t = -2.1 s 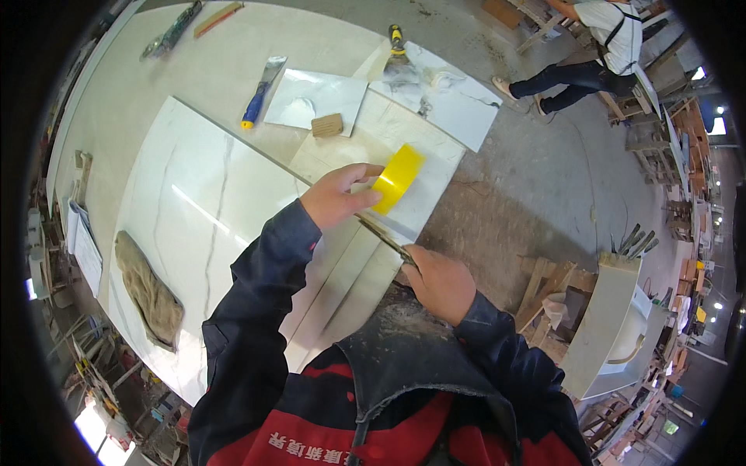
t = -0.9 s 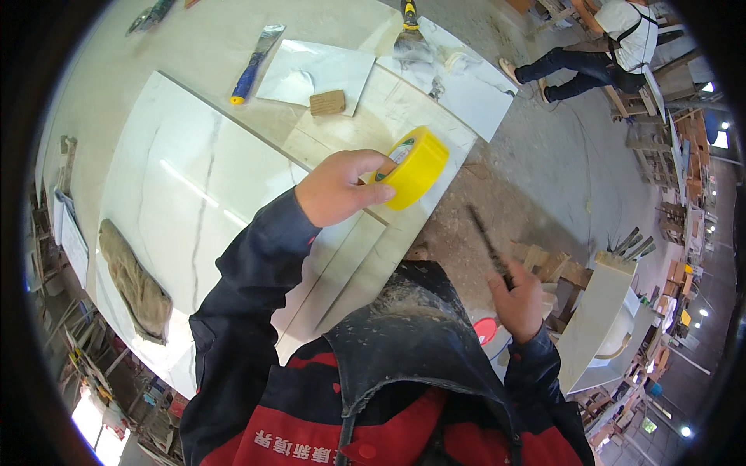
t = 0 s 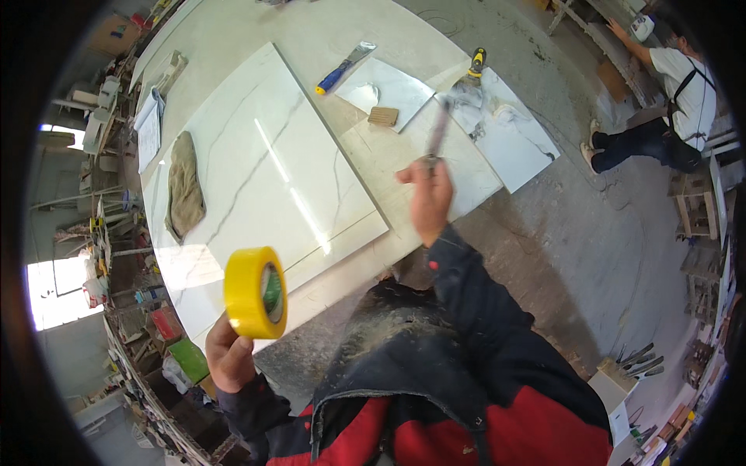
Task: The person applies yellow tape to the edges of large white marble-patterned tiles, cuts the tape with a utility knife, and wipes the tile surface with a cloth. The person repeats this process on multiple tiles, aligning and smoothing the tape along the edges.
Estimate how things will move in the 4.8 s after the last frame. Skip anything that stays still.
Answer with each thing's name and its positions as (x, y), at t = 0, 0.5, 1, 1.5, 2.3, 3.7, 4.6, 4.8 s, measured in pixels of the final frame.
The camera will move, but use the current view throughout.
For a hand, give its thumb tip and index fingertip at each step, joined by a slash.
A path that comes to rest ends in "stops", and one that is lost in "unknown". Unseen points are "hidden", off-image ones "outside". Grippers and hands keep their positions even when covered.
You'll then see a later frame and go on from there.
yellow tape roll: (256, 292) (397, 292) (394, 304) (395, 297) (391, 283) (386, 272) (401, 286) (403, 287)
utility knife: (436, 140) (398, 280) (421, 361) (451, 335) (410, 253) (407, 243) (461, 228) (429, 216)
left hand: (244, 339)/(249, 304) (378, 312)/(387, 286) (341, 240)/(374, 238) (359, 256)/(362, 259) (348, 200)/(347, 198) (392, 184)/(389, 160) (356, 221)/(343, 211) (370, 253)/(376, 259)
right hand: (417, 163)/(413, 169) (422, 316)/(415, 281) (411, 349)/(430, 337) (408, 341)/(433, 328) (391, 281)/(404, 281) (386, 271)/(399, 271) (440, 256)/(443, 260) (440, 234)/(446, 225)

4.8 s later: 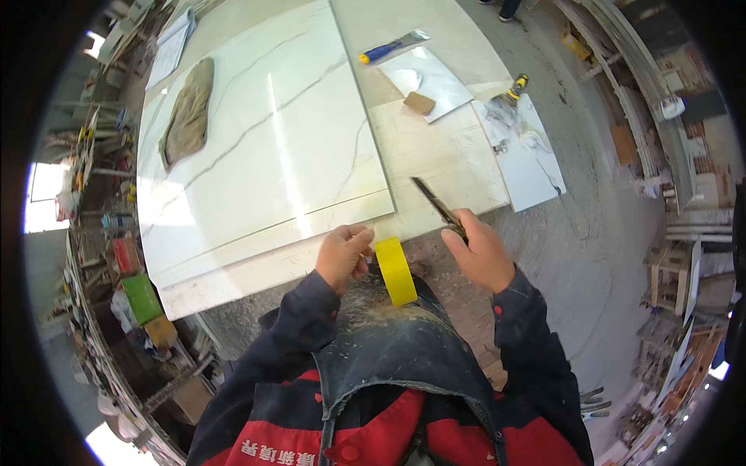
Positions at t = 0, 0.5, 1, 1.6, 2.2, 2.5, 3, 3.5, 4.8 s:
yellow tape roll: (395, 271) (398, 271) (400, 272) (401, 271) (396, 276) (362, 301) (245, 309) (247, 323) (248, 319)
utility knife: (441, 210) (380, 194) (350, 194) (379, 217) (430, 257) (408, 277) (273, 300) (273, 313) (272, 312)
left hand: (367, 230)/(370, 238) (382, 231)/(385, 242) (383, 231)/(387, 243) (384, 231)/(388, 243) (384, 238)/(386, 244) (340, 268)/(342, 268) (239, 276)/(245, 277) (227, 223)/(230, 220) (269, 236)/(266, 206)
right hand: (447, 230)/(453, 223) (398, 207)/(404, 196) (369, 214)/(380, 191) (404, 217)/(409, 212) (401, 292)/(422, 290) (377, 318)/(400, 309) (250, 326)/(269, 327) (248, 330)/(268, 336) (248, 328)/(264, 320)

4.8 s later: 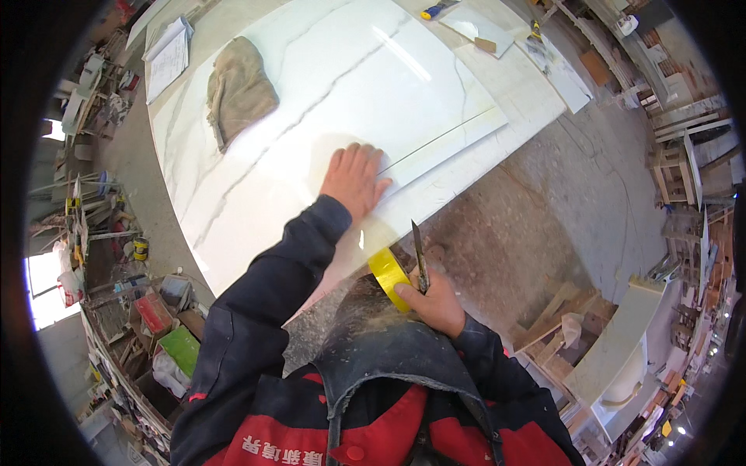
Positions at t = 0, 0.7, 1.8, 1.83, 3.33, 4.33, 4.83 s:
yellow tape roll: (392, 280) (394, 280) (399, 279) (395, 281) (300, 359) (294, 352) (292, 352)
utility knife: (420, 257) (419, 225) (433, 223) (418, 238) (316, 348) (306, 337) (309, 349)
left hand: (387, 180)/(377, 149) (345, 236)/(332, 234) (368, 231)/(371, 236) (368, 233)/(370, 238) (230, 274)/(232, 273) (246, 234)/(235, 211) (245, 220)/(236, 198)
right hand: (399, 287)/(406, 276) (414, 253)/(430, 249) (422, 252)/(434, 246) (415, 262)/(426, 254) (297, 372)/(319, 366) (291, 363)/(308, 352) (291, 367)/(305, 352)

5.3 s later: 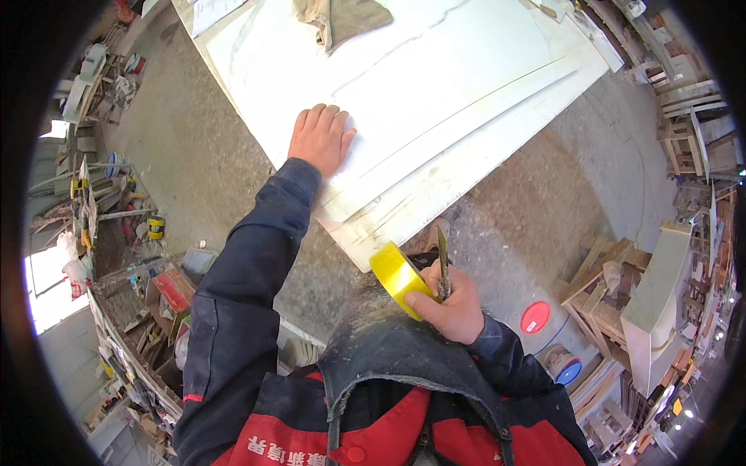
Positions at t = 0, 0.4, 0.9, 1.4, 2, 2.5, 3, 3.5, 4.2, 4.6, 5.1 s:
yellow tape roll: (401, 281) (398, 288) (403, 289) (393, 278) (396, 276) (393, 275) (391, 274) (380, 272) (338, 193) (368, 94) (370, 65)
utility knife: (443, 264) (441, 272) (440, 269) (438, 254) (393, 194) (372, 203) (432, 166) (420, 195) (468, 175) (436, 66) (368, 3)
left hand: (349, 131)/(343, 113) (351, 131)/(345, 112) (379, 166)/(372, 139) (386, 176)/(372, 149) (363, 224)/(371, 228) (368, 225)/(378, 228) (372, 225)/(381, 230) (361, 218)/(368, 225) (305, 202)/(307, 193) (384, 153)/(350, 134) (285, 233)/(261, 250)
right hand: (409, 297)/(429, 292) (404, 303)/(421, 299) (410, 296)/(427, 296) (413, 290)/(435, 282) (414, 202)/(417, 193) (396, 190)/(392, 185) (443, 170)/(440, 164) (405, 256)/(423, 252) (407, 208)/(429, 206) (422, 71)/(403, 73) (375, 38)/(391, 34)

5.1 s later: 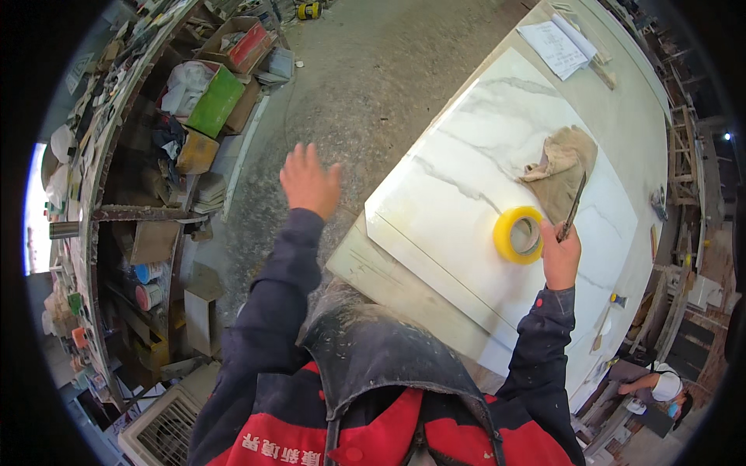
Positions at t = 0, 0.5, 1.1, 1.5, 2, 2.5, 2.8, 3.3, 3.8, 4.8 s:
utility knife: (572, 207) (459, 215) (429, 224) (392, 236) (414, 169) (486, 178) (500, 171) stops
left hand: (343, 171)/(321, 149) (371, 223)/(370, 215) (372, 220)/(372, 225) (371, 217)/(369, 223) (365, 219)/(364, 224) (338, 212)/(345, 212) (372, 231)/(383, 226) (438, 295)/(446, 290) (500, 373)/(515, 361) (385, 183)/(370, 154)
right hand: (542, 222)/(547, 233) (448, 233)/(463, 238) (429, 241)/(440, 235) (420, 235)/(420, 228) (444, 165)/(440, 160) (487, 202)/(496, 186) (416, 250)/(427, 224) (460, 294)/(461, 287) (524, 368)/(522, 361) (528, 408)/(530, 408)

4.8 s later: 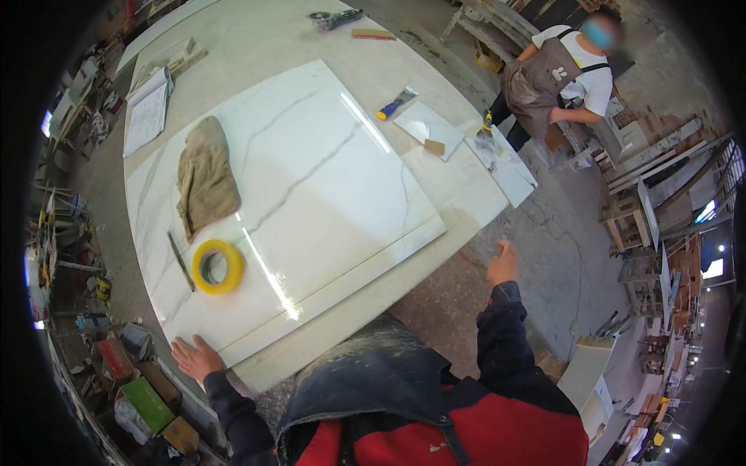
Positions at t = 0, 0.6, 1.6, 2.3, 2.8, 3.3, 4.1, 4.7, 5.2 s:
large white marble tile: (277, 204) (277, 204) (277, 204) (277, 204) (277, 204) (260, 214) (272, 218) (297, 264) (295, 264)
long narrow marble strip: (332, 297) (332, 297) (332, 297) (314, 312) (302, 298) (306, 299) (313, 311) (359, 350) (374, 328)
left hand: (196, 338)/(176, 339) (176, 349)/(162, 354) (177, 383)/(175, 384) (205, 383)/(205, 382) (190, 350)/(188, 352) (173, 324)/(172, 335) (177, 339)/(172, 350) (214, 394)/(212, 404) (286, 409)/(261, 393)
right hand: (495, 251)/(498, 248) (385, 213)/(390, 199) (457, 198)/(462, 192) (451, 219)/(458, 210) (438, 196)/(451, 193) (420, 189)/(436, 186) (418, 208)/(432, 206) (447, 243)/(456, 239) (469, 283)/(463, 283)

